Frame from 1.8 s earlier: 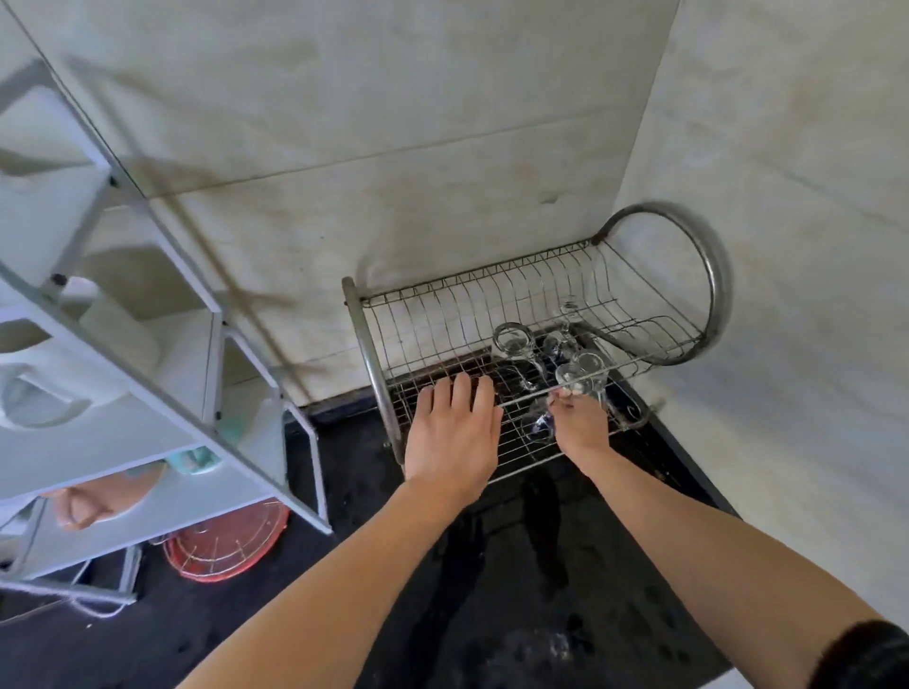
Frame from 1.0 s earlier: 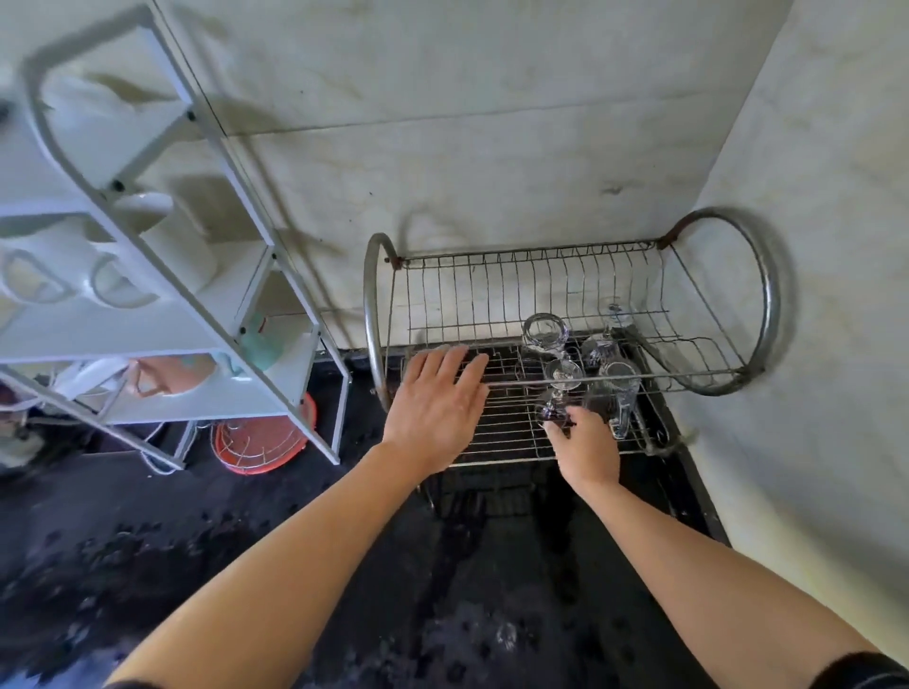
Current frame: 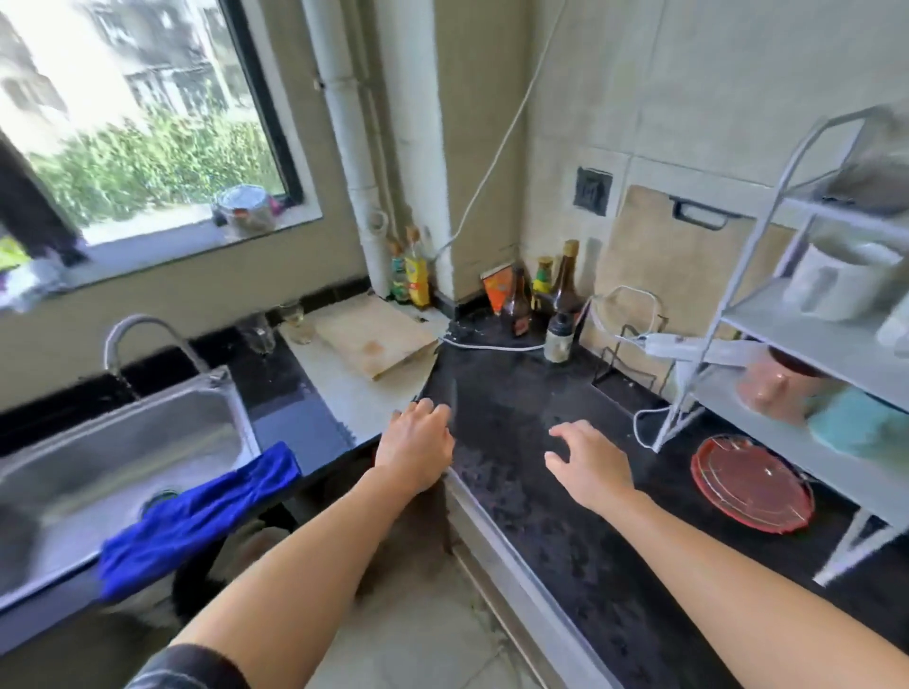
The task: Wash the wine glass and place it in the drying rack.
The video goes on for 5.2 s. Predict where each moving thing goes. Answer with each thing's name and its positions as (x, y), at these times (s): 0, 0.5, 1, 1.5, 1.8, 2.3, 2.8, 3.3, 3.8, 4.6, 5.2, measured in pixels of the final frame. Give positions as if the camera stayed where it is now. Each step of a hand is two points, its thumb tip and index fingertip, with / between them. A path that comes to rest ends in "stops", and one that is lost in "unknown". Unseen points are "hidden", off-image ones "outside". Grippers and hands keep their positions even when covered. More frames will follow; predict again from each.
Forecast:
clear wine glass: (295, 321) (295, 321) (295, 321) (288, 319) (232, 358) (159, 433) (147, 429) (149, 416) (150, 418) (113, 400) (154, 400)
left hand: (449, 420)/(447, 416) (237, 393)/(237, 395) (225, 363)/(225, 368) (223, 376)/(224, 380) (192, 410)/(195, 414) (137, 457)/(142, 458) (125, 450)/(128, 445) (129, 437)/(140, 443) (130, 437)/(136, 436) (68, 387)/(67, 386) (151, 407)/(159, 409)
right hand: (547, 447)/(550, 430) (331, 373)/(334, 361) (288, 320)/(302, 306) (271, 319)/(285, 308) (209, 351)/(228, 342) (117, 415)/(148, 412) (113, 412)/(133, 403) (120, 409)/(117, 398) (111, 400)/(133, 392) (113, 384)/(119, 398) (148, 382)/(145, 377)

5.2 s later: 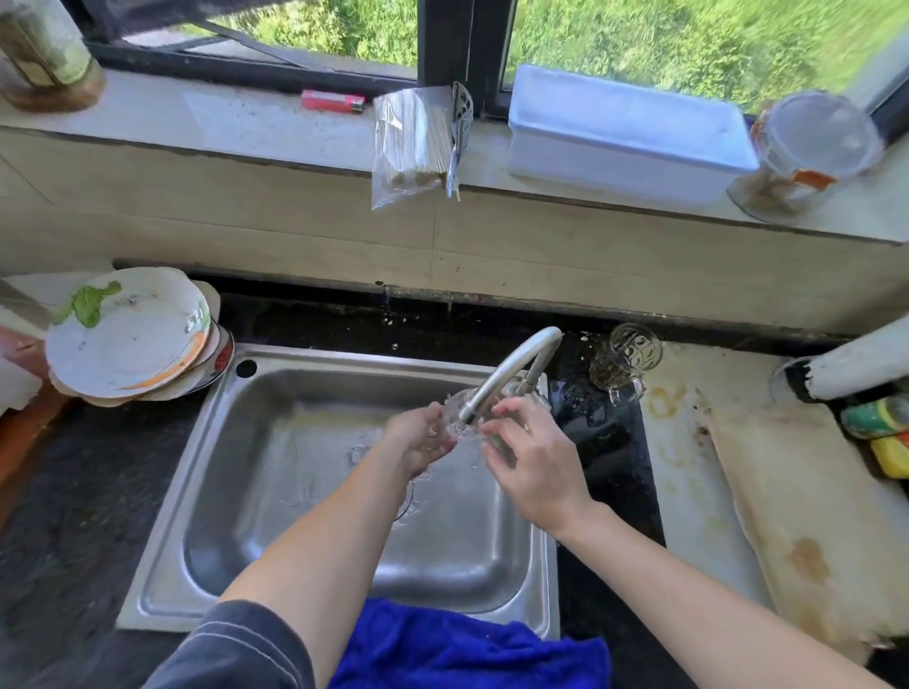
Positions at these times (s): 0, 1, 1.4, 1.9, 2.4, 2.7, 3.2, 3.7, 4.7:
clear wine glass: (457, 419) (436, 420) (425, 428) (426, 432) (423, 451) (431, 439) stops
left hand: (446, 414)/(450, 415) (426, 395)/(418, 409) (412, 414)/(406, 425) (406, 417)/(406, 422) (404, 455)/(405, 454) (422, 438)/(426, 449) (409, 447)/(410, 450) (413, 460)/(415, 466) (381, 438)/(380, 454)
right hand: (487, 445)/(486, 430) (447, 448)/(432, 426) (461, 460)/(444, 455) (428, 460)/(424, 455) (453, 477)/(436, 468) (437, 463)/(440, 467) (451, 472)/(440, 463) (444, 467)/(440, 461) (454, 461)/(471, 464)

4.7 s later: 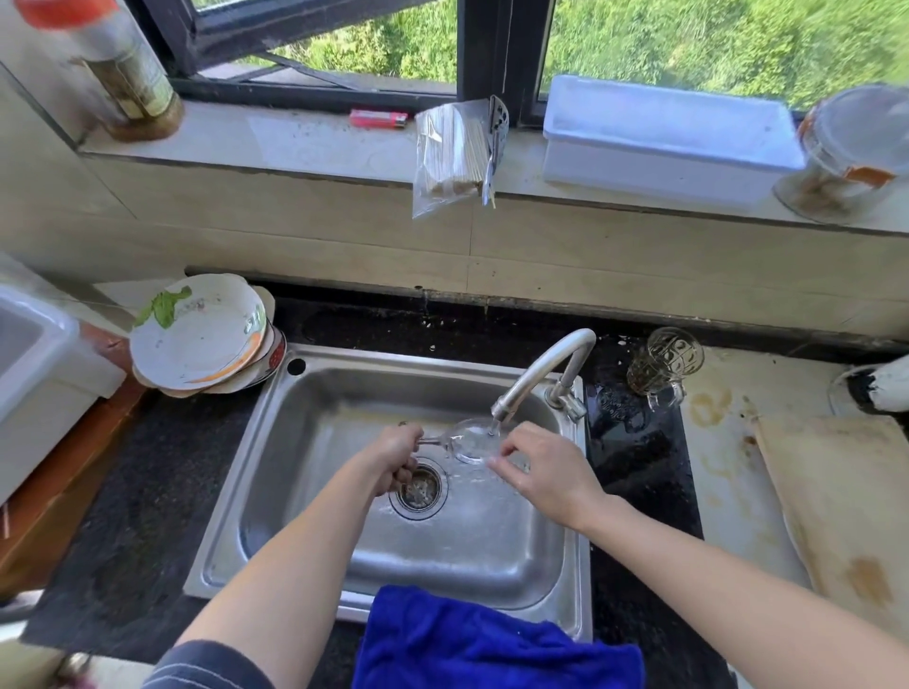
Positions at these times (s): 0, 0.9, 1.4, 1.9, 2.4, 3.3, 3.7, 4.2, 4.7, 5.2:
clear wine glass: (467, 442) (457, 437) (469, 451) (466, 425) (475, 427) (463, 420) (481, 443) (529, 442) (546, 431) (537, 449)
left hand: (419, 434)/(417, 448) (431, 426)/(420, 444) (423, 426)/(411, 443) (416, 424)/(414, 447) (440, 441)/(436, 466) (430, 444)/(417, 451) (468, 447)/(454, 432) (493, 422)/(497, 418) (504, 407)/(505, 406) (497, 401)/(509, 400)
right hand: (488, 457)/(505, 461) (474, 413)/(477, 448) (460, 419)/(472, 448) (502, 390)/(469, 406) (507, 393)/(487, 402) (440, 416)/(463, 391) (486, 430)/(493, 415) (517, 461)/(527, 413) (545, 436)/(554, 408) (542, 429)/(531, 451)

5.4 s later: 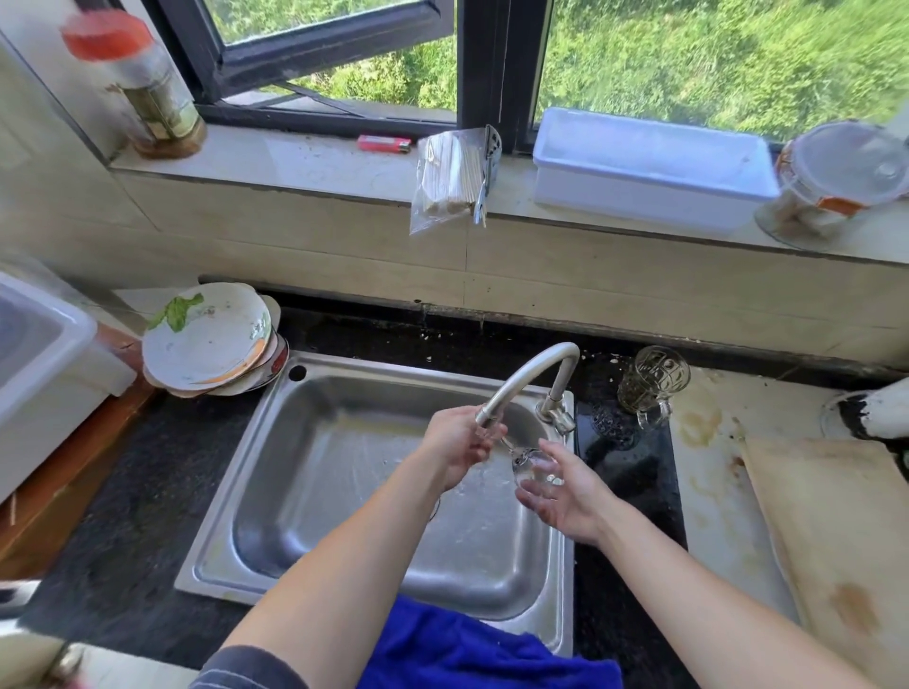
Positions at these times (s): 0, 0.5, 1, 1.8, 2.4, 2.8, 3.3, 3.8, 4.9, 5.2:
clear wine glass: (527, 463) (469, 439) (468, 445) (488, 447) (471, 429) (554, 479) outside hidden hidden hidden
left hand: (490, 425)/(502, 418) (428, 432)/(432, 431) (454, 475)/(472, 473) (442, 436)/(447, 439) (420, 421)/(415, 437) (487, 460)/(480, 461) outside unknown
right hand: (531, 443)/(525, 468) (457, 455)/(472, 425) (448, 457)/(457, 412) (488, 426)/(501, 421) (457, 447)/(467, 469) (543, 464)/(547, 508) outside unknown

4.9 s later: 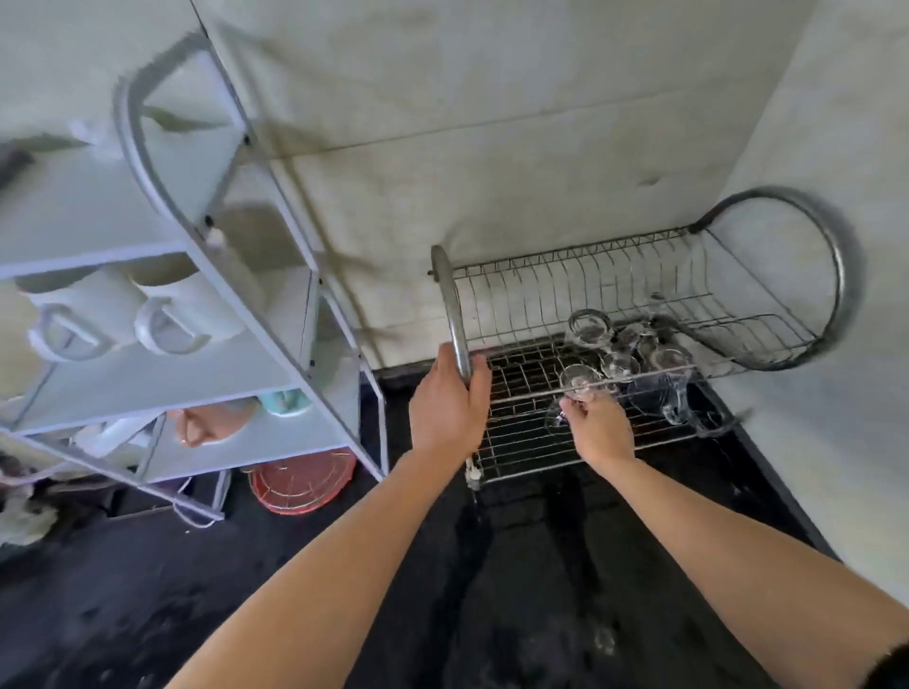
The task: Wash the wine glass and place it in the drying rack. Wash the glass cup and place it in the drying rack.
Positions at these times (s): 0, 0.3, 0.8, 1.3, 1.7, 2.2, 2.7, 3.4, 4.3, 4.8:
clear wine glass: (570, 398) (540, 357) (535, 355) (530, 369) hidden hidden hidden hidden hidden hidden
left hand: (479, 354)/(468, 366) (466, 364)/(466, 368) (468, 363)/(467, 372) (409, 464)/(395, 460) outside outside unknown
right hand: (564, 398)/(569, 405) (532, 358)/(534, 367) (526, 363)/(537, 367) (531, 425)/(538, 423) (234, 629)/(249, 616) outside outside outside unknown

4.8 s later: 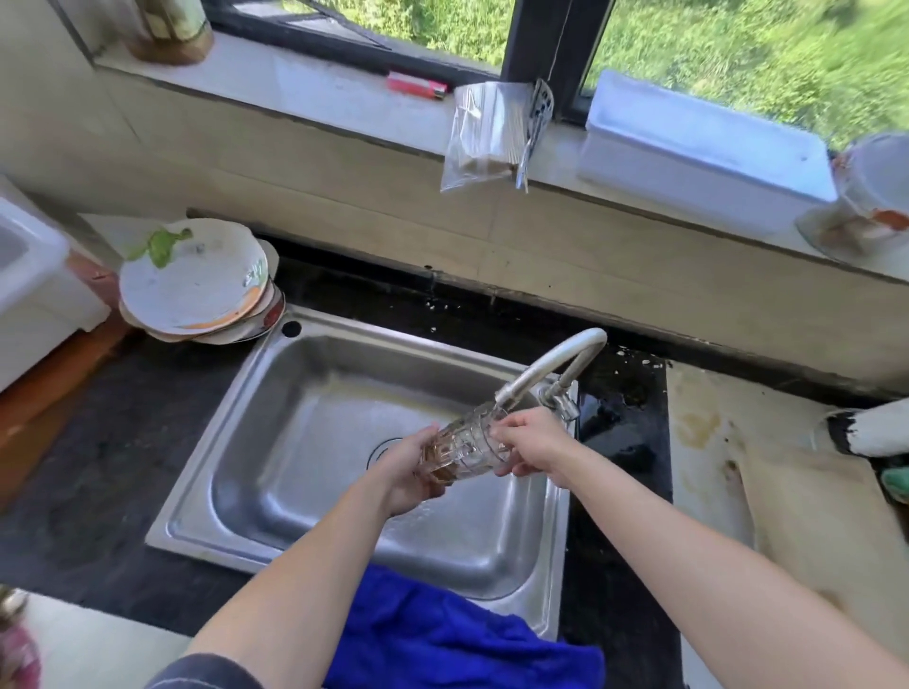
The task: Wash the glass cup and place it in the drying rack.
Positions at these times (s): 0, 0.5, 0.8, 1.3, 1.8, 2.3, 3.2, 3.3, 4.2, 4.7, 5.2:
glass mug with handle: (466, 446) (440, 428) (445, 430) (443, 425) (456, 437) (448, 424) (447, 424) (447, 425) (458, 425) (477, 418) (478, 418)
left hand: (442, 429)/(455, 443) (423, 407)/(438, 424) (428, 411)/(443, 422) (418, 402)/(438, 431) (437, 414)/(456, 448) (422, 417)/(447, 425) (420, 409)/(452, 426) (417, 403)/(453, 424) (445, 368)/(435, 388) (424, 442)/(444, 421) (427, 447)/(444, 428)
right hand: (494, 436)/(491, 432) (467, 434)/(472, 435) (475, 434)/(482, 439) (470, 428)/(485, 430) (480, 425)/(489, 419) (480, 432)/(485, 435) (485, 426)/(487, 441) (480, 430)/(481, 445) (474, 409)/(476, 413) (509, 420)/(506, 441) (509, 401)/(516, 417)

